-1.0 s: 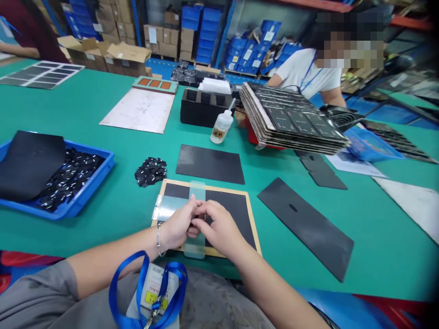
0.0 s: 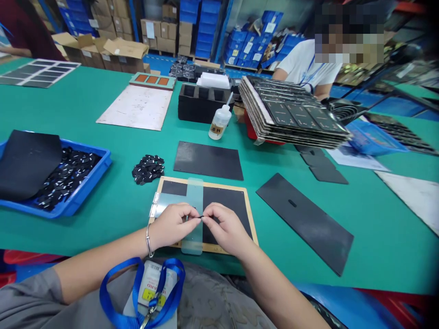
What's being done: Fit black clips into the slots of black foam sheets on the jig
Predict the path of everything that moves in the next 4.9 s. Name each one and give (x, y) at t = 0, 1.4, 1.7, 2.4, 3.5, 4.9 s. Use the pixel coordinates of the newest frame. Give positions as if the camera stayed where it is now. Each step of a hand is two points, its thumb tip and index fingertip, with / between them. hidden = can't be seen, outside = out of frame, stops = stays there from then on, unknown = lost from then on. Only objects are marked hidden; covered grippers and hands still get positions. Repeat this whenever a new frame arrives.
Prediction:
translucent green hinged template: (187, 201) (187, 201) (187, 201) (187, 201) (185, 210) (120, 195)
black foam sheet: (211, 201) (211, 201) (211, 201) (211, 201) (211, 201) (316, 219)
small black oval clip: (200, 217) (192, 209) (192, 208) (193, 209) (191, 209) (293, 204)
left hand: (199, 219)/(200, 222) (189, 208)/(194, 210) (188, 205)/(194, 207) (192, 212)/(193, 213) (194, 259)/(203, 227) (157, 217)/(159, 212)
right hand: (205, 216)/(207, 222) (299, 217)/(292, 215) unknown

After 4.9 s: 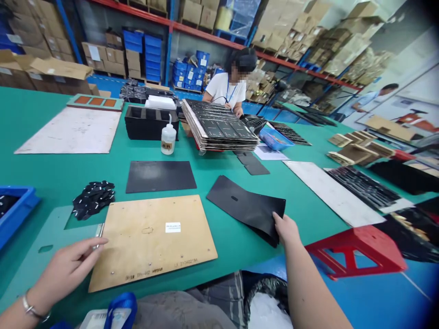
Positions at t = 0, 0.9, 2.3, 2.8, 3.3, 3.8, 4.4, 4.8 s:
black foam sheet: (161, 176) (161, 176) (161, 176) (161, 170) (163, 133) (152, 232) (157, 241) (156, 231)
left hand: (101, 250)/(105, 244) (129, 241)/(136, 237) (135, 223)/(141, 221) (149, 194)/(153, 190) (144, 190)/(147, 183) (120, 200)/(129, 210) (119, 213)/(123, 216) (118, 203)/(116, 210)
right hand: (273, 211)/(271, 215) (183, 184)/(183, 180) (170, 183)/(168, 184) (171, 181)/(169, 180) (186, 146)/(183, 144) (176, 251)/(165, 253) (151, 204)/(152, 209) (154, 198)/(156, 200)

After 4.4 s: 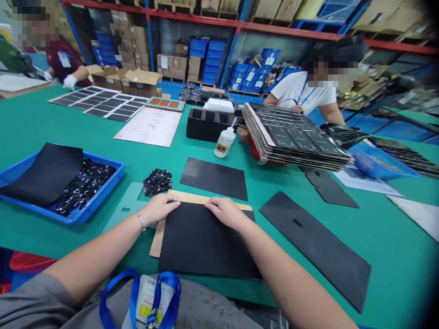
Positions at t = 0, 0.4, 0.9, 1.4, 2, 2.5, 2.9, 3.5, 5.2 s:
translucent green hinged template: (128, 208) (128, 208) (128, 208) (128, 208) (128, 208) (128, 208) (129, 202) (195, 218) (195, 218)
black foam sheet: (208, 239) (204, 229) (203, 228) (202, 230) (198, 233) (216, 224) stops
left hand: (180, 202)/(181, 206) (176, 194)/(173, 199) (177, 196)/(178, 196) (174, 202)/(182, 195) (171, 213)/(181, 205) (152, 264)/(165, 252) (141, 237)/(144, 221) (192, 205)/(204, 208) (202, 230)/(203, 235)
right hand: (207, 203)/(206, 208) (206, 198)/(207, 201) (204, 198)/(206, 201) (202, 198)/(205, 199) (202, 219)/(201, 210) (198, 282)/(190, 257) (220, 253)/(213, 248) (194, 234)/(189, 228) (221, 229)/(215, 229)

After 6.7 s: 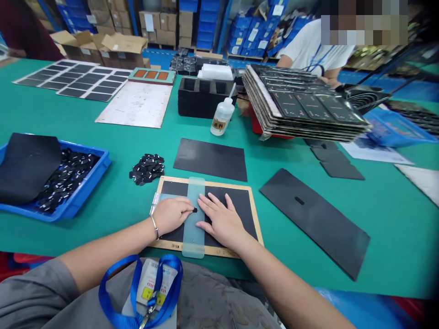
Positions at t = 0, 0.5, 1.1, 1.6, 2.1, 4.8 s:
translucent green hinged template: (192, 206) (192, 206) (185, 210) (141, 209) (115, 206) (189, 211)
black foam sheet: (211, 212) (211, 212) (211, 212) (211, 212) (196, 224) (315, 218)
small black oval clip: (194, 210) (191, 210) (190, 214) (190, 214) (190, 214) (298, 201)
left hand: (191, 210)/(196, 211) (186, 217)/(190, 208) (195, 255)/(195, 215) (142, 249)/(139, 208) (111, 241)/(99, 205) (197, 240)/(204, 229)
right hand: (198, 222)/(197, 200) (197, 222)/(193, 209) (224, 212)/(225, 199) (241, 218)/(246, 204) (243, 218)/(249, 202) (367, 237)/(383, 242)

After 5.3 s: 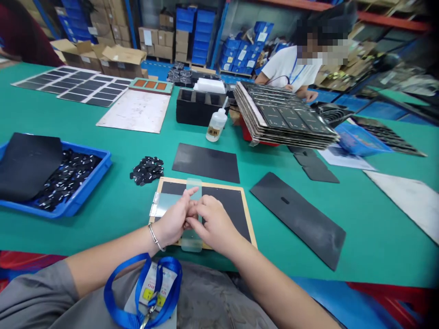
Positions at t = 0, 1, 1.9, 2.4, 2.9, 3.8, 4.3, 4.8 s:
translucent green hinged template: (184, 199) (184, 199) (184, 199) (184, 199) (184, 199) (136, 191) (126, 197) (120, 201)
black foam sheet: (210, 197) (210, 197) (210, 197) (210, 197) (210, 197) (198, 212) (307, 181) (302, 215)
small black oval clip: hidden (190, 211) (193, 206) (195, 207) (193, 207) (188, 208) (284, 170) (293, 199)
left hand: (188, 187)/(201, 189) (188, 214)/(189, 224) (189, 206)/(194, 208) (193, 209)/(196, 210) (193, 226)/(198, 208) (127, 229)/(141, 214) unknown
right hand: (188, 219)/(188, 220) (194, 211)/(187, 210) unknown

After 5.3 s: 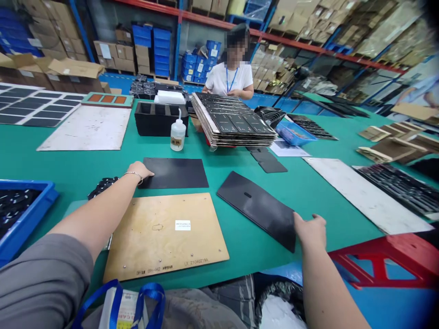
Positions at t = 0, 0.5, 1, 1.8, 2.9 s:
black foam sheet: (174, 173) (174, 159) (170, 222) (166, 230) (170, 228)
small black oval clip: (248, 194) (244, 195) (239, 197) stops
left hand: (154, 175)/(145, 171) (147, 155)/(148, 146) (108, 231)/(110, 220) (127, 234)/(119, 209) (164, 227)/(163, 205)
right hand: (292, 211)/(310, 213) (225, 178)/(233, 170) (208, 214)/(205, 206) (200, 222)/(200, 214) (201, 221)/(202, 214)

